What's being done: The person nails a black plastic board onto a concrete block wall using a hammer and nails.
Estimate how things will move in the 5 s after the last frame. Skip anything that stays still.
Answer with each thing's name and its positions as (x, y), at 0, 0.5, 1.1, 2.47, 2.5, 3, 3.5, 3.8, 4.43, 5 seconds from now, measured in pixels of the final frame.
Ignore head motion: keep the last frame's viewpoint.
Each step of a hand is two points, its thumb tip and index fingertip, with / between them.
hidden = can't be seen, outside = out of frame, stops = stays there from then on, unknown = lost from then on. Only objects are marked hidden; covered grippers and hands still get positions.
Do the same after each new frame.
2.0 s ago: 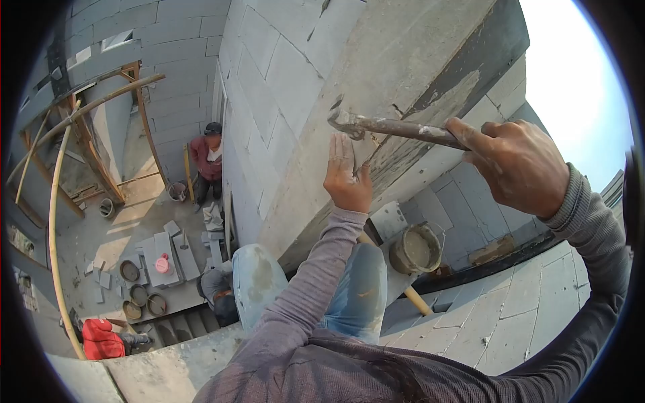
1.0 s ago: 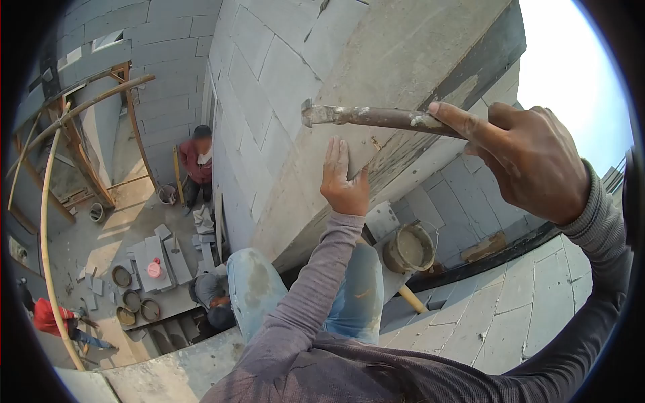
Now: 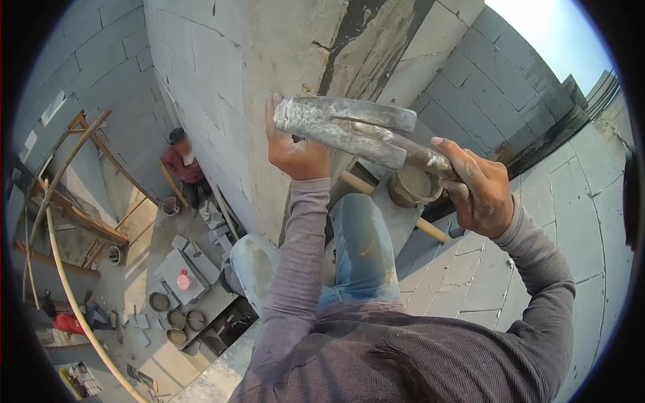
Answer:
metal claw hammer: (388, 141) (398, 244) (386, 242) stops
left hand: (314, 110)/(284, 100) (306, 103)/(266, 104) (323, 102)/(270, 89) unknown
right hand: (448, 173)/(438, 140) (401, 254)/(402, 254) (369, 242)/(366, 238) unknown

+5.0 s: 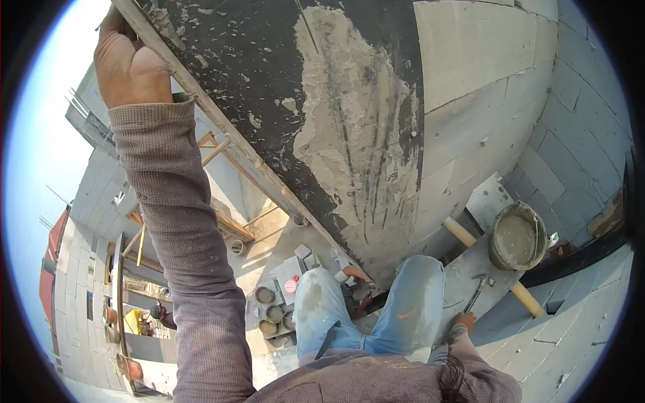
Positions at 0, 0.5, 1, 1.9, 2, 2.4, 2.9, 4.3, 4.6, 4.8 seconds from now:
metal claw hammer: (473, 300) (475, 300) (467, 280) (474, 292) (473, 291) (469, 290) (457, 281) (86, 33) (138, 85) outside
thin metal nail: hidden hidden (106, 63) (151, 109) (158, 115) (162, 106) (168, 97) (165, 93) (160, 96) (160, 99)
left hand: (127, 17)/outside (114, 36)/(128, 24) (112, 48)/(123, 34) (155, 110)/(174, 94) (149, 113)/(167, 97) (148, 104)/(169, 93) (168, 92)/(172, 77) (173, 89)/(179, 82) (168, 92)/(177, 85) (163, 94)/(176, 85)
right hand: (461, 313)/(468, 316) (464, 307)/(462, 311) (452, 301)/(452, 304) (454, 315)/(452, 317) (452, 316)/(450, 319) (447, 315)/(445, 316) (436, 308)/(435, 311) unknown

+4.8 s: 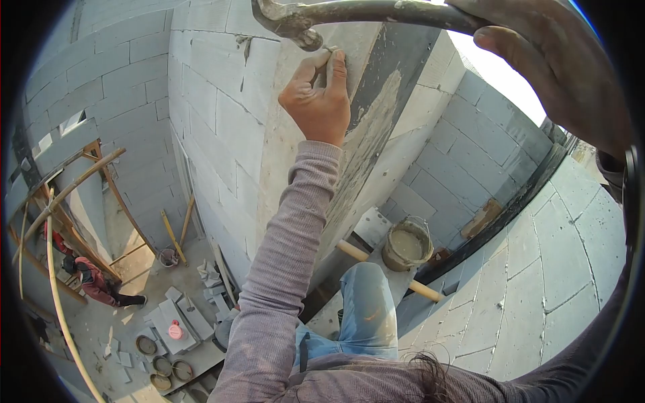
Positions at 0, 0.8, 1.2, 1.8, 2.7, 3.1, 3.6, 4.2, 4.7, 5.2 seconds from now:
metal claw hammer: (403, 12) (454, 8) outside outside outside (335, 8) (400, 38) (399, 33) outside (417, 57)
left hand: (341, 52)/(333, 51) (341, 56)/(333, 52) (365, 94)/(316, 67) (353, 92)/(317, 70) (353, 92)/(315, 69) (347, 103)/(314, 71) (353, 99)/(315, 75) stops
right hand: (551, 78)/(539, 45) (504, 80)/(485, 43) (506, 96)/(491, 72) (441, 158)/(428, 133) (497, 61)/(476, 41) (501, 84)/(485, 62) (481, 75)/(452, 43) (496, 92)/(479, 71) (485, 67)/(475, 36) (486, 108)/(466, 86)

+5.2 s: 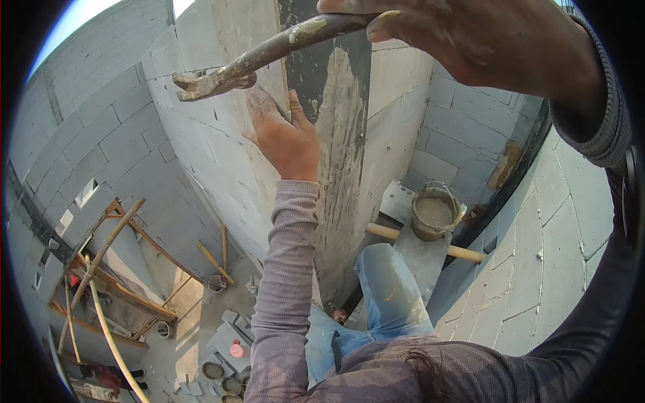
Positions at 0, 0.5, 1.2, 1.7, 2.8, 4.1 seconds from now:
metal claw hammer: (292, 40) (434, 238) (419, 252) stops
left hand: (295, 93)/(256, 87) (311, 85)/(304, 123) (247, 90)/(219, 104) (187, 119)/(166, 136) (210, 115)/(189, 129) (195, 149)/(174, 162)
right hand: (388, 52)/(362, 39) (431, 272)/(435, 277) (419, 284)/(427, 280) (419, 281)/(426, 277) (413, 282)/(419, 279) (444, 224)/(422, 229)

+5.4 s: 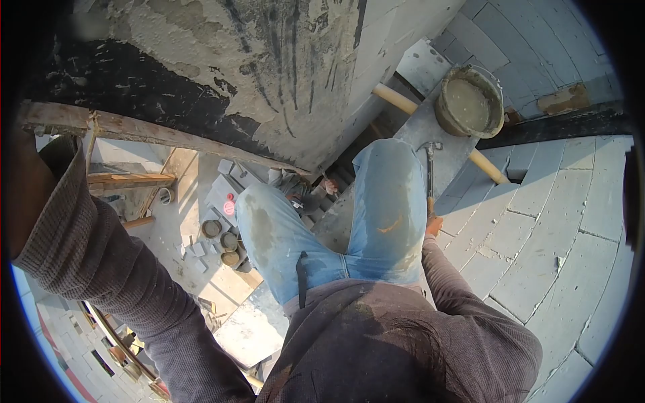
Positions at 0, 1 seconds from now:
right hand: (427, 213)/(434, 218) (385, 50)/(371, 57)

